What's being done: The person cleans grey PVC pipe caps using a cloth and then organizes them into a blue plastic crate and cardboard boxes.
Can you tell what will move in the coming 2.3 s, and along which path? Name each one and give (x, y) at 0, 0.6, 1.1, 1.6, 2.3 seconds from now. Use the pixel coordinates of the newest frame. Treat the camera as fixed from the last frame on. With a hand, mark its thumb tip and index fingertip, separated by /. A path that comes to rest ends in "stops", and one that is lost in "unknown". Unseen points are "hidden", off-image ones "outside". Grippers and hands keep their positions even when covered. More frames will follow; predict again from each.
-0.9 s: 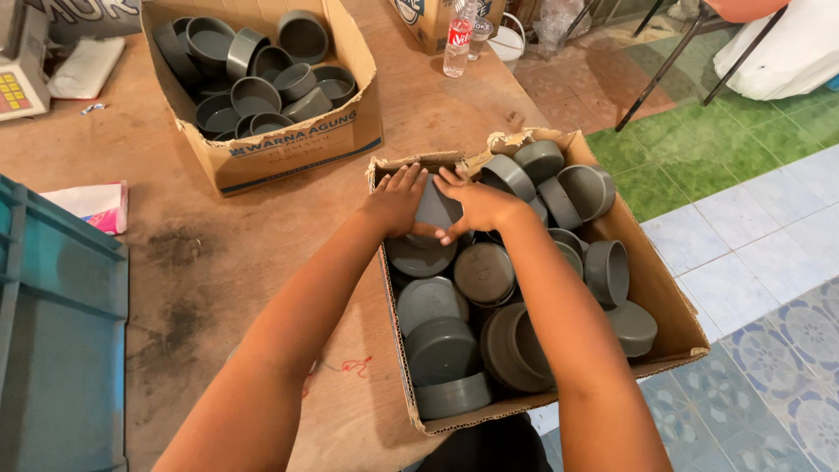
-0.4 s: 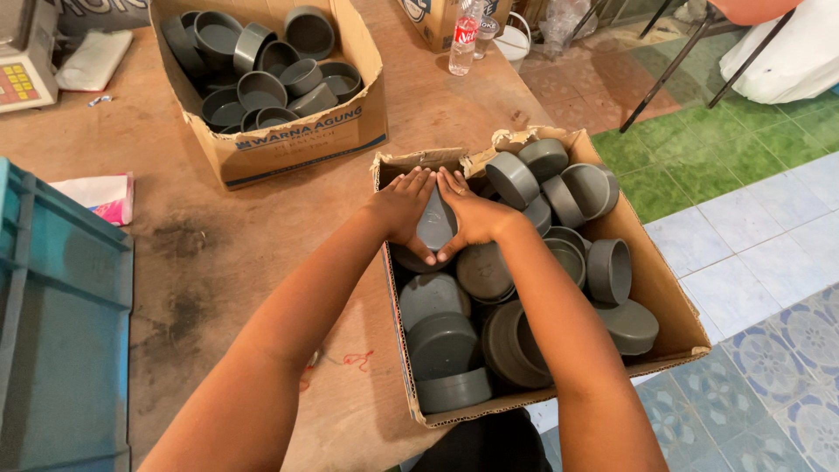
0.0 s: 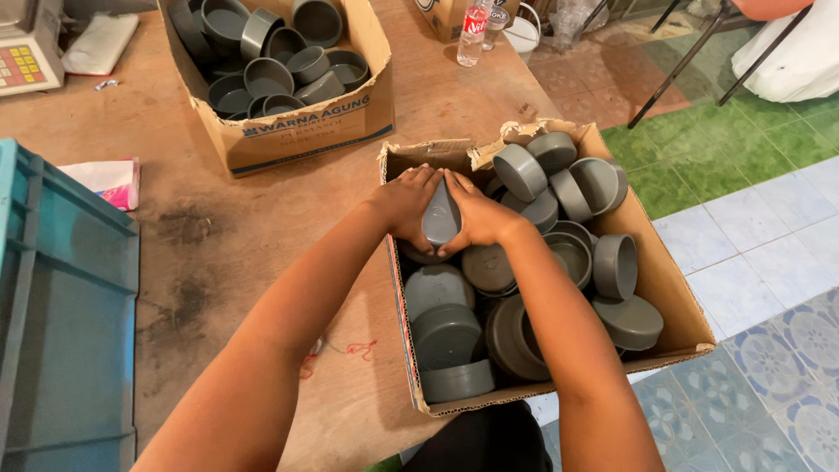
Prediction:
stack of grey PVC pipe caps: (440, 214) (455, 209) (351, 270) (253, 384) (250, 418)
left hand: (433, 259)/(438, 172) (444, 259)/(457, 156) (352, 319)/(345, 211) (266, 428)/(237, 334) (257, 468)/(240, 375)
right hand: (433, 259)/(446, 170) (451, 263)/(467, 159) (356, 332)/(353, 213) (264, 437)/(245, 329) (260, 466)/(244, 370)

